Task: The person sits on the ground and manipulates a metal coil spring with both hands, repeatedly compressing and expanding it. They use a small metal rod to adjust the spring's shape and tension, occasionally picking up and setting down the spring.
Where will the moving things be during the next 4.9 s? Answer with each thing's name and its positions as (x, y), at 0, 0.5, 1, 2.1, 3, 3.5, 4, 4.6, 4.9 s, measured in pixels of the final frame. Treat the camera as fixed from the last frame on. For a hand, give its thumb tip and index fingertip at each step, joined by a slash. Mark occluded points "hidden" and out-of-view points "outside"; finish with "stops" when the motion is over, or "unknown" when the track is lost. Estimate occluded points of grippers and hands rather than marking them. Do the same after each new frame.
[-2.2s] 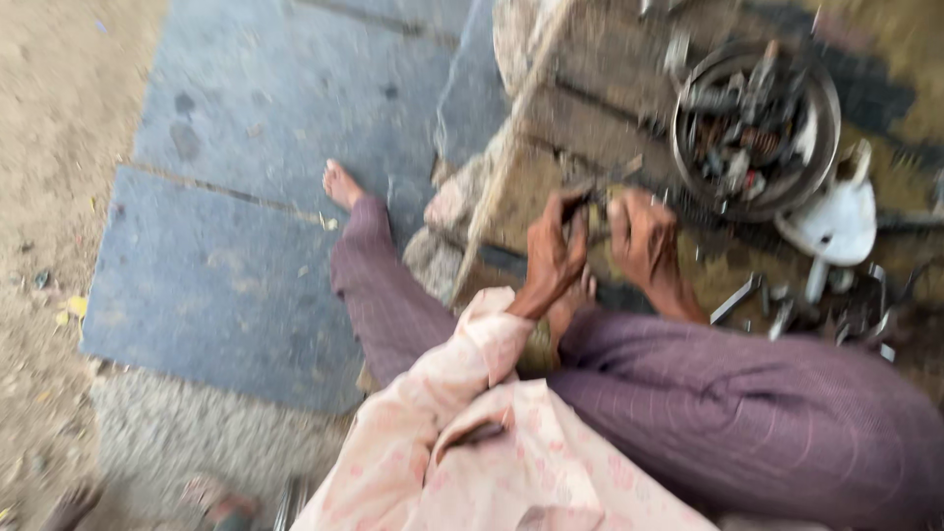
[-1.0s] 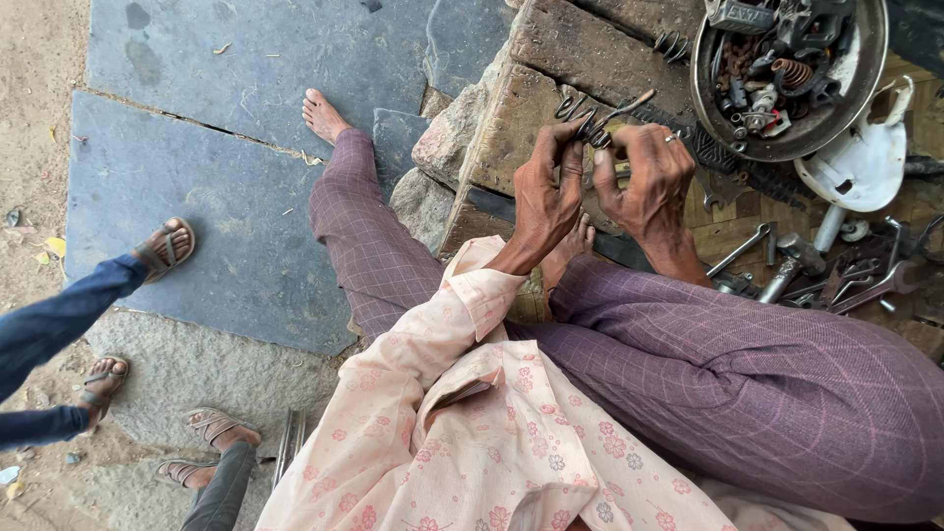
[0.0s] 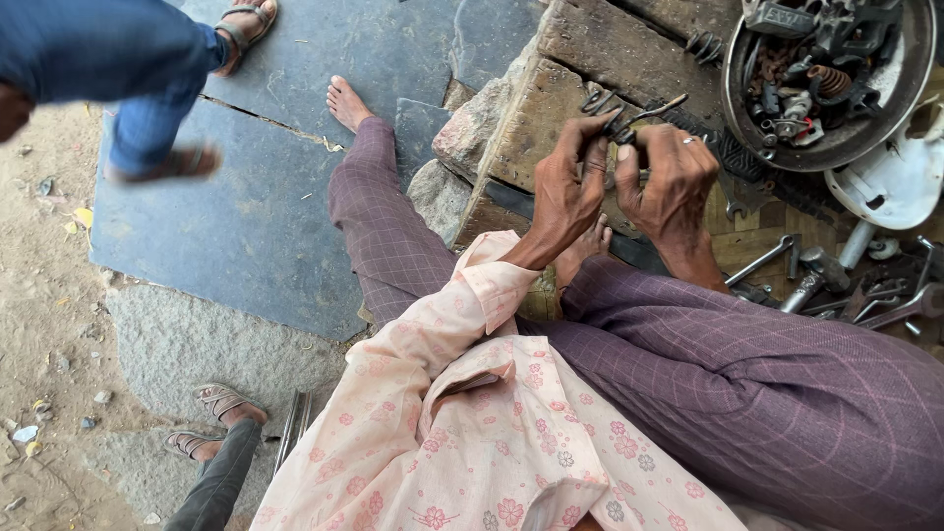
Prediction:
coil spring with long wire arms: (621, 130) (621, 130) (622, 133) (626, 129) (620, 126) (575, 136) (517, 138) (508, 155) (518, 146)
left hand: (603, 141)/(606, 118) (605, 139)/(610, 114) (609, 142)/(613, 117) (607, 139)/(610, 114) (605, 139)/(608, 113) (552, 123)/(568, 124) (491, 103)/(504, 128) (489, 109)/(498, 142) (499, 105)/(505, 132)
right hand: (630, 143)/(639, 149) (620, 146)/(631, 154) (626, 151)/(635, 154) (630, 146)/(641, 146) (621, 138)/(629, 154) (721, 119)/(710, 123) (572, 156)/(564, 129) (569, 166)/(571, 147) (548, 178)/(561, 152)

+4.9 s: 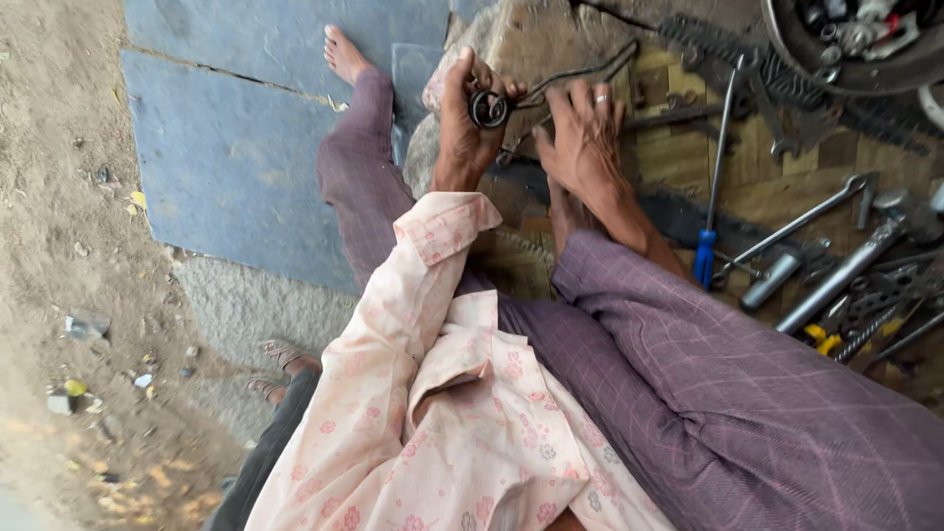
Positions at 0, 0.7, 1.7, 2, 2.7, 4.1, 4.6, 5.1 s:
coil spring with long wire arms: (493, 109) (535, 131) (531, 94) (532, 92) (604, 41) (605, 41) (594, 59) (599, 53)
short hooked metal rod: hidden hidden hidden (506, 157) (542, 118) (540, 112) (529, 122) (535, 120)
left hand: (463, 64)/(475, 95) (523, 111)/(541, 75) (499, 83)/(509, 73) (489, 137)/(499, 138) (509, 85)/(524, 93) (516, 93)/(522, 102) (511, 103)/(515, 110) (514, 108)/(514, 106)
right hand: (540, 136)/(552, 103) (572, 96)/(583, 70) (585, 129)/(593, 105) (599, 137)/(588, 92) (577, 159)/(613, 112) (567, 152)/(611, 112) (693, 141)/(696, 127) (633, 127)/(650, 115)

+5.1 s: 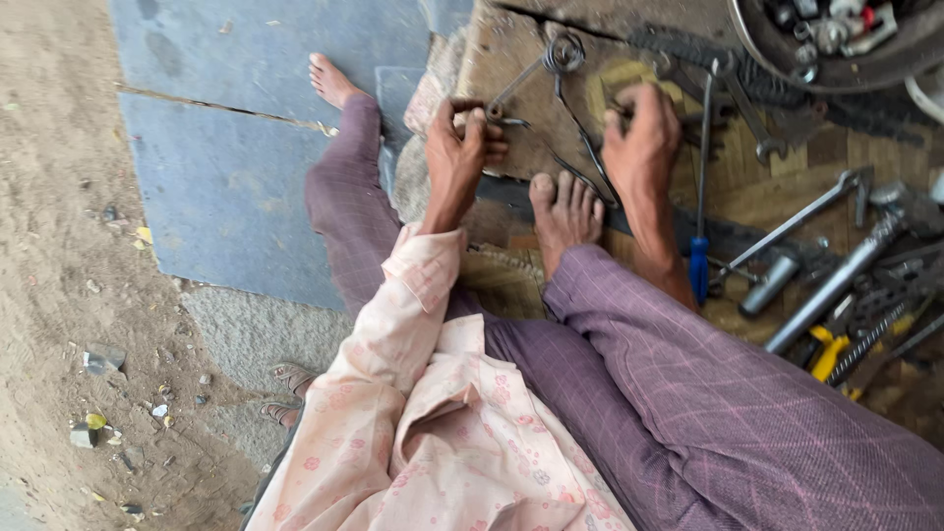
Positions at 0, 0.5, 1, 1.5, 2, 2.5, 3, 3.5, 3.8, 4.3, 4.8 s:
short hooked metal rod: (506, 121) (544, 131) hidden hidden hidden (539, 118) (519, 103) (515, 106) (515, 108) stops
small rusty bolt: hidden (559, 130) (543, 128) (553, 133) (556, 128) (452, 104) (471, 114) (494, 107) (498, 103) stops
left hand: (481, 112)/(482, 108) (554, 138)/(552, 117) (541, 128)/(536, 121) (543, 136)/(536, 128) (546, 132)/(537, 126) (449, 109)/(458, 103) (464, 117)/(477, 111) (486, 107)/(497, 107) (488, 103)/(501, 112) stops
right hand: (610, 116)/(626, 103) (570, 127)/(572, 125) (555, 126)/(561, 117) (567, 127)/(567, 119) (561, 131)/(566, 125) (536, 136)/(550, 117) (536, 114)/(552, 116) (529, 119)/(547, 117) (527, 119)/(544, 118) (526, 121)/(545, 118) (533, 96)/(535, 59)

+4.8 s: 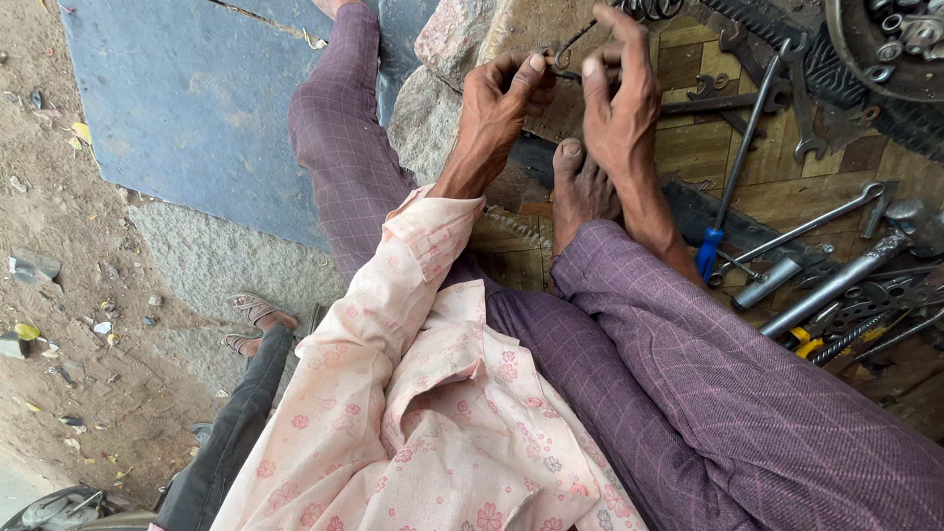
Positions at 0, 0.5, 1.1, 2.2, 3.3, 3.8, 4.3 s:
coil spring with long wire arms: (643, 9) (649, 24) (660, 7) (661, 13) outside outside outside
short hooked metal rod: (566, 72) (566, 74) (570, 73) (571, 81) (551, 4) outside outside
left hand: (539, 56)/(548, 70) (546, 60)/(542, 81) (538, 55)/(550, 73) (541, 63)/(547, 73) outside outside outside
right hand: (589, 57)/(604, 12) (576, 45)/(579, 31) (653, 52)/(658, 37) (753, 0)/outside outside outside outside

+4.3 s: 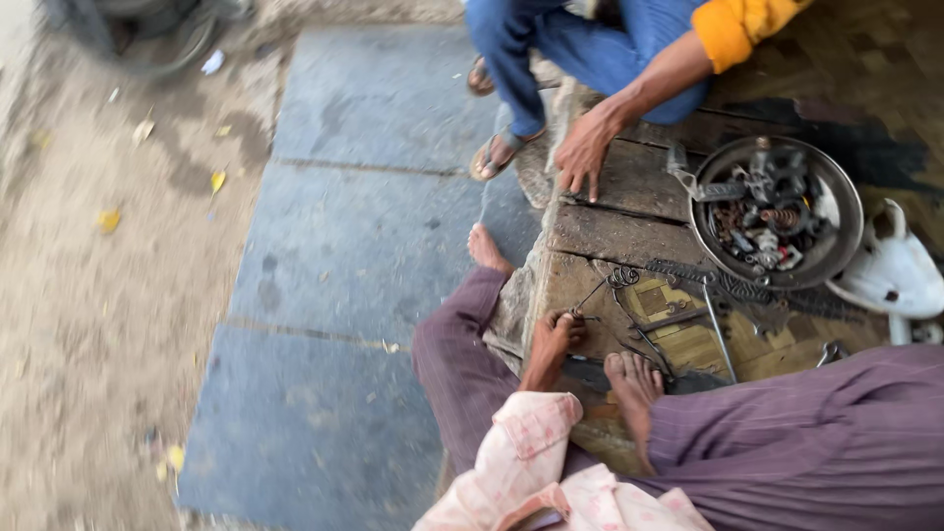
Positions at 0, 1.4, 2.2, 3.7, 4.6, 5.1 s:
coil spring with long wire arms: (621, 277) (621, 275) (611, 254) stops
short coil spring: hidden (650, 266) (597, 274) (592, 280) (585, 281) (585, 284)
left hand: (568, 314)/(576, 312) (580, 295)/(585, 297) (564, 289)/(572, 283) (565, 285)/(574, 283) stops
right hand: (819, 317)/(833, 310) (679, 260)/(649, 265) (586, 289)/(596, 260) (591, 297)/(596, 266) (586, 296)/(590, 264) (583, 297)/(581, 265)

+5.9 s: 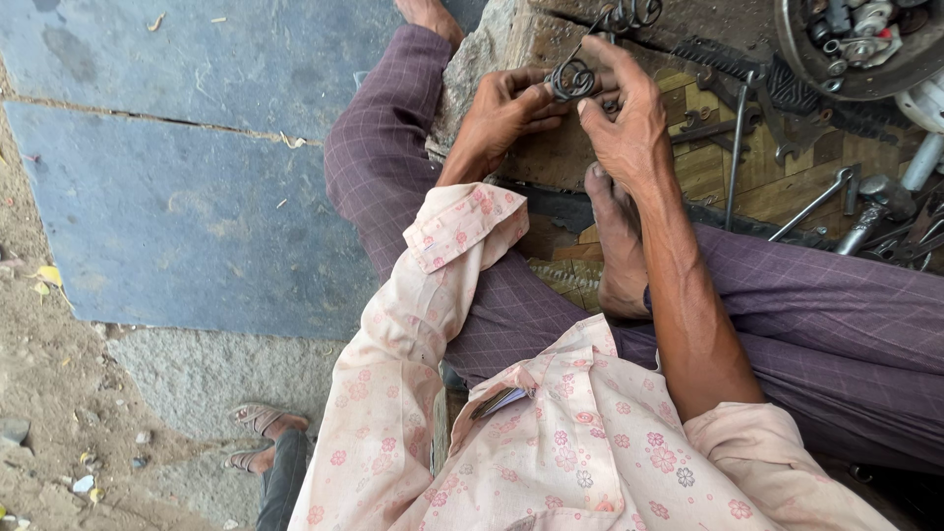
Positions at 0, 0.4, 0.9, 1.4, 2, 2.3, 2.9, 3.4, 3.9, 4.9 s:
coil spring with long wire arms: (630, 15) (633, 8) (633, 6) (640, 4) (635, 21) (635, 20) (638, 11) (636, 16) (623, 33) (632, 27)
right hand: (586, 108)/(589, 43) (656, 100)/(651, 39) (642, 94)/(634, 60) (607, 82)/(602, 73) (835, 58)/(819, 56) (742, 103)/(740, 112) (699, 72)/(711, 75) (590, 94)/(597, 84) (577, 97)/(588, 87) (650, 75)/(655, 66)

